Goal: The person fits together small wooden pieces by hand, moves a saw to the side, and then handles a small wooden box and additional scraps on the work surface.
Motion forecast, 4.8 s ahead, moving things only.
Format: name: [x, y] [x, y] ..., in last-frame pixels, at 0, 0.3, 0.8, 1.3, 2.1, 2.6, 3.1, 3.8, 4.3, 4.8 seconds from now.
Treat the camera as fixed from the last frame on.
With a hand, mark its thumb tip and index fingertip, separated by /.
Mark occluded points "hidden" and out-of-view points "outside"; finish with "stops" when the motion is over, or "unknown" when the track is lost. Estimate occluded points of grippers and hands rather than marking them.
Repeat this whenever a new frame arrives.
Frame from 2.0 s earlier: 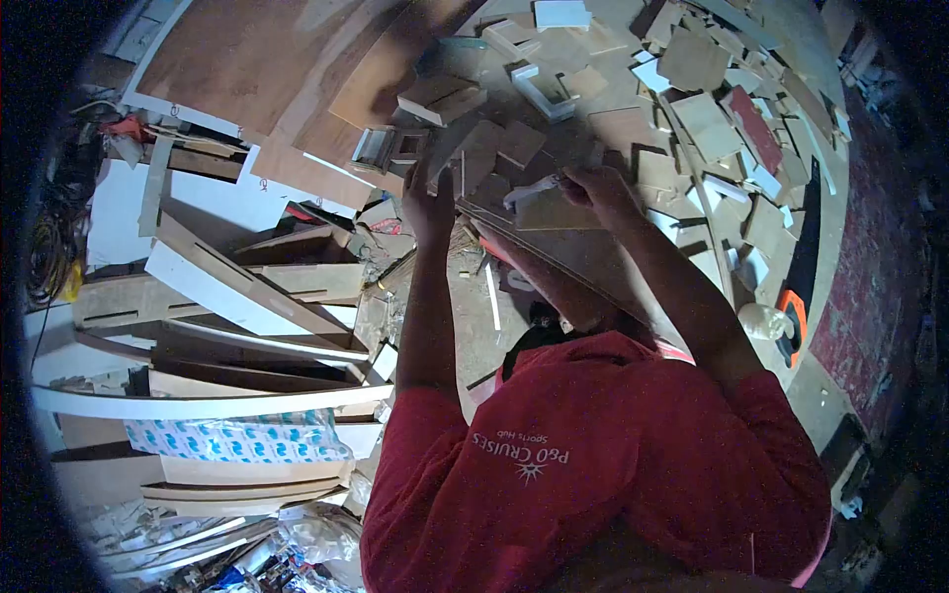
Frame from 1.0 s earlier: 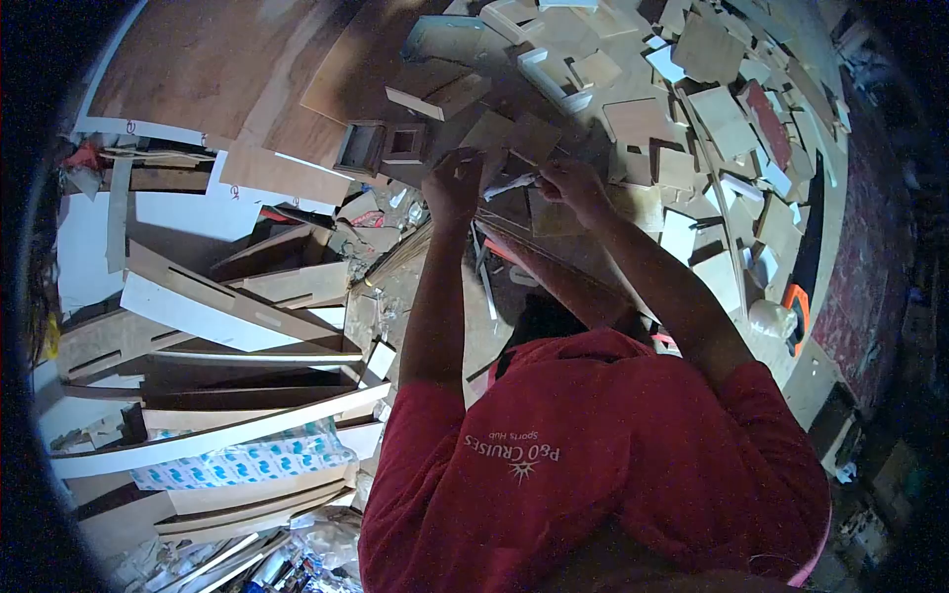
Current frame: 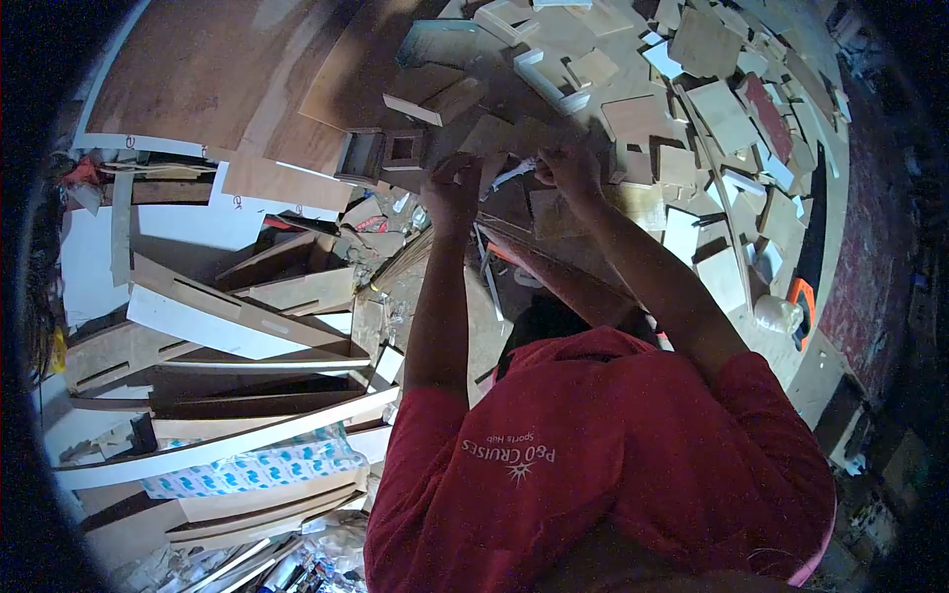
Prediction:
thin white glue spatula: [513, 173] [504, 184] [500, 190] [498, 187] [499, 183] [499, 179] [500, 179] [549, 157] [810, 272] [810, 323]
right hand: [542, 149]/[540, 157] [529, 165]/[529, 169] [521, 163]/[519, 174] [517, 158]/[514, 170] [519, 171]/[513, 156] [512, 165]/[508, 156] [518, 165]/[517, 157] [580, 149]/[581, 142] [824, 299]/[829, 296] [824, 333]/[827, 338]

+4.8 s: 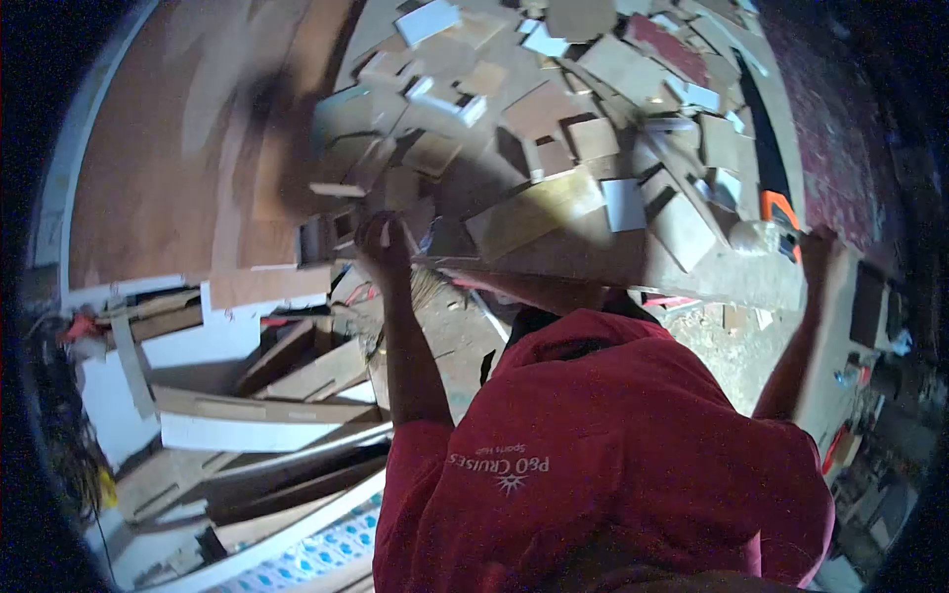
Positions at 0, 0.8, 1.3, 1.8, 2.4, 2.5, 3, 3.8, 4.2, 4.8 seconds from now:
left hand: [394, 221]/[389, 215] [402, 222]/[397, 217] [406, 221]/[401, 217] [405, 223]/[402, 219] [405, 223]/[401, 220] [405, 224]/[402, 221] [406, 225]/[403, 220] [404, 222]/[401, 216] [384, 238]/[383, 226] [406, 242]/[402, 236]
right hand: [807, 236]/[812, 240] [538, 225]/[519, 210] [455, 234]/[432, 227] [462, 213]/[435, 213] [457, 229]/[442, 215] [448, 242]/[432, 227] [442, 275]/[422, 246] [443, 254]/[425, 231] [467, 217]/[447, 199] [424, 200]/[384, 185]

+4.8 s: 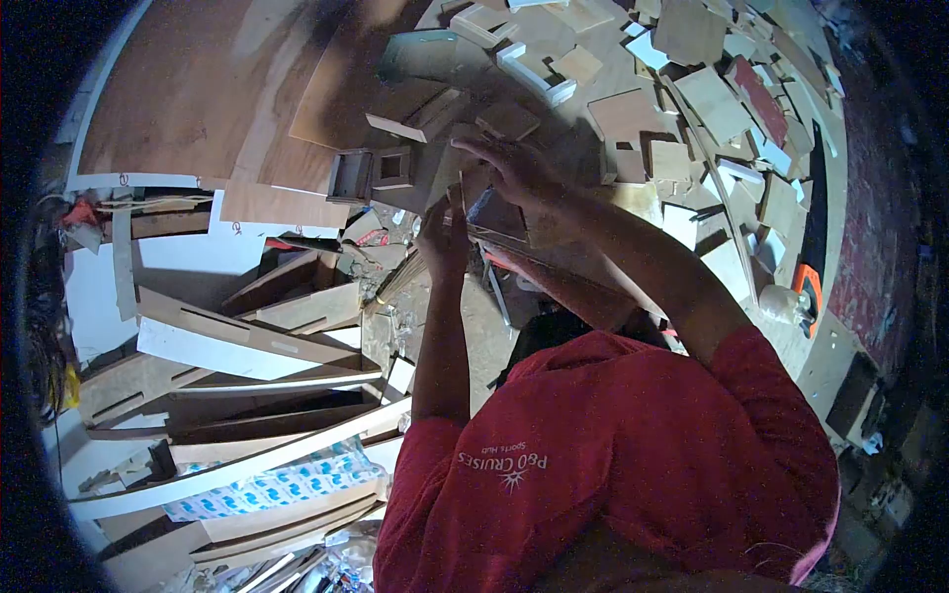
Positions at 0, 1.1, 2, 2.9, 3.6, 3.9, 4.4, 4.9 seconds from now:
small thin plywood panel: [477, 187] [477, 196] [475, 199] [480, 198] [473, 202] stops
left hand: [458, 204]/[454, 196] [461, 223]/[450, 205] [455, 226]/[444, 213] [461, 231]/[453, 226] [494, 237]/[489, 240] [511, 243]/[518, 255] [511, 241]/[511, 245] [514, 239]/[511, 243]
right hand: [492, 167]/[458, 138] [485, 169]/[458, 144] [490, 175]/[458, 145] [497, 177]/[460, 152] [485, 184]/[448, 164] [483, 190]/[442, 174] [490, 189]/[445, 181] [487, 191]/[437, 174]

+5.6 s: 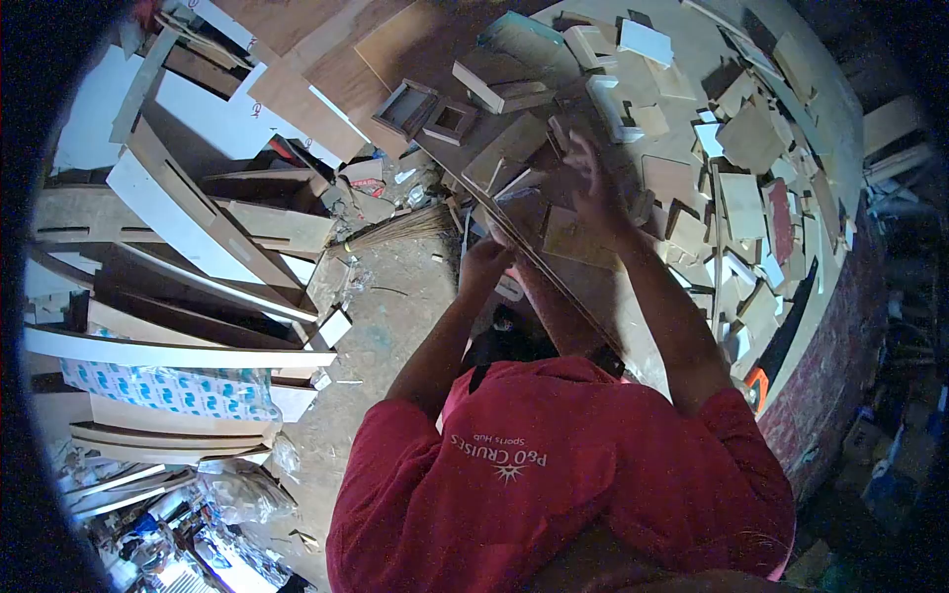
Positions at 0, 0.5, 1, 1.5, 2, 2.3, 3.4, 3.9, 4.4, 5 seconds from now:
small whitish glue jar: [733, 392] [733, 392] [733, 392] [733, 392] [733, 392] [733, 392] [733, 392] [738, 399] [828, 354] [825, 330]
left hand: [511, 252]/[507, 257] [495, 292]/[492, 295] [529, 312]/[529, 308] [620, 347]/[618, 341] [665, 423]/[662, 414] [653, 398]/[652, 388] [639, 310]/[646, 296] [656, 333]/[665, 316] [667, 312]/[673, 295] [619, 216]/[596, 183]
right hand: [568, 183]/[568, 138] [576, 200]/[569, 196] [638, 338]/[639, 331] [725, 450]/[728, 446] [714, 447]/[719, 440] [718, 452]/[718, 448] [701, 453]/[717, 451] [726, 406]/[776, 393] [821, 352]/[847, 364] [794, 364]/[817, 376]

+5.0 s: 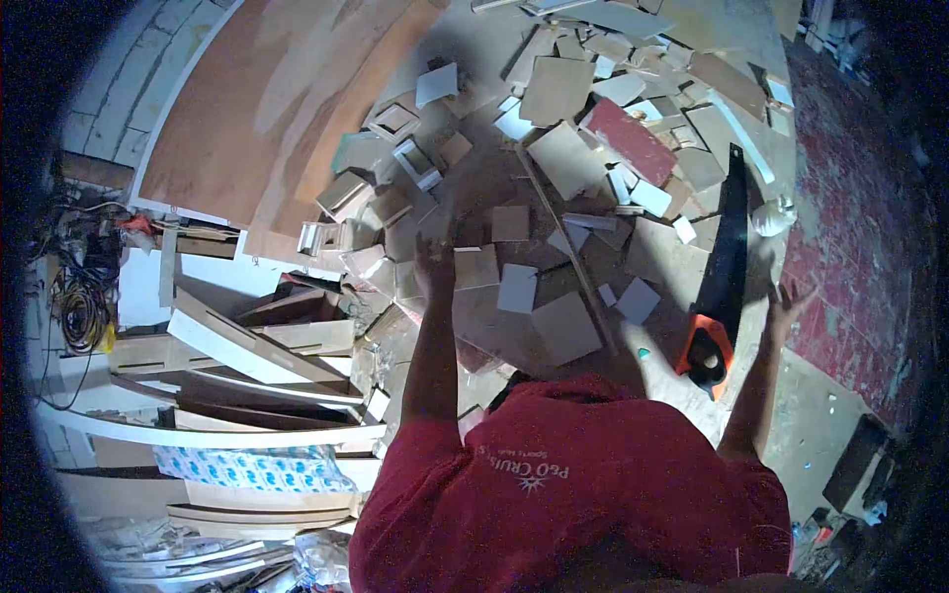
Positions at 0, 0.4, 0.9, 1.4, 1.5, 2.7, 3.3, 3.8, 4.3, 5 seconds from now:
small wooden box: [467, 230] [466, 224] [466, 233] [485, 328] [497, 332] [564, 347] [573, 333] [533, 327] [533, 356] [539, 374]
left hand: [447, 244]/[417, 232] [481, 236]/[446, 211] [471, 255]/[453, 212] [451, 305]/[525, 276] [461, 313]/[531, 280] [546, 325]/[547, 293] [543, 318]/[565, 294] [526, 308]/[560, 298] [517, 310]/[564, 311] [542, 329]/[574, 298]
right hand: [772, 285]/[815, 284] [797, 338]/[838, 346] [676, 296]/[720, 252] [529, 317]/[571, 225] [536, 323]/[581, 227] [584, 340]/[616, 263] [587, 333]/[617, 262] [589, 324]/[600, 252] [591, 342]/[607, 274] [565, 397]/[575, 316]

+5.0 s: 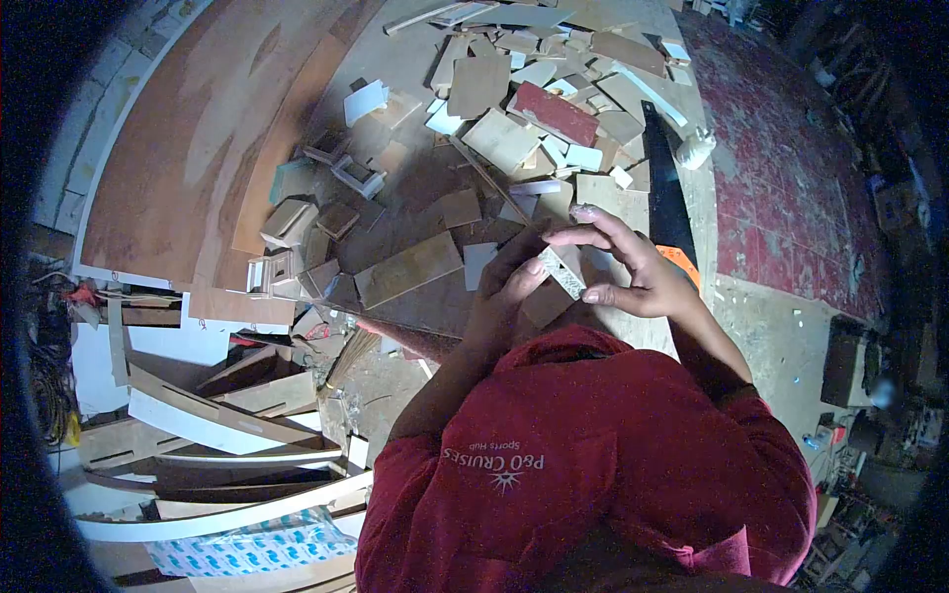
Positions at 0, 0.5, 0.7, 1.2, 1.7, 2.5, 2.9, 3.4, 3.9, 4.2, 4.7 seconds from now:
small wooden box: [556, 277] [553, 271] [551, 270] [550, 263] [540, 253] [540, 214] [530, 227] [492, 237] [385, 231] stops
left hand: [532, 264]/[550, 237] [536, 260]/[541, 229] [530, 255]/[538, 234] [533, 251]/[541, 232] [517, 234]/[544, 234] [510, 222]/[516, 193] [541, 273]/[510, 209] [503, 269]/[473, 231] [400, 239]/[370, 236] [402, 246]/[364, 240] [459, 244]/[433, 216]
right hand: [585, 299]/[575, 207] [577, 293]/[571, 202] [576, 290]/[570, 201] [572, 284]/[565, 199] [555, 252]/[544, 187] [560, 259]/[573, 143] [558, 270]/[557, 152] [529, 277]/[528, 184] [560, 283]/[542, 256] [544, 267]/[529, 254] [537, 283]/[531, 266]

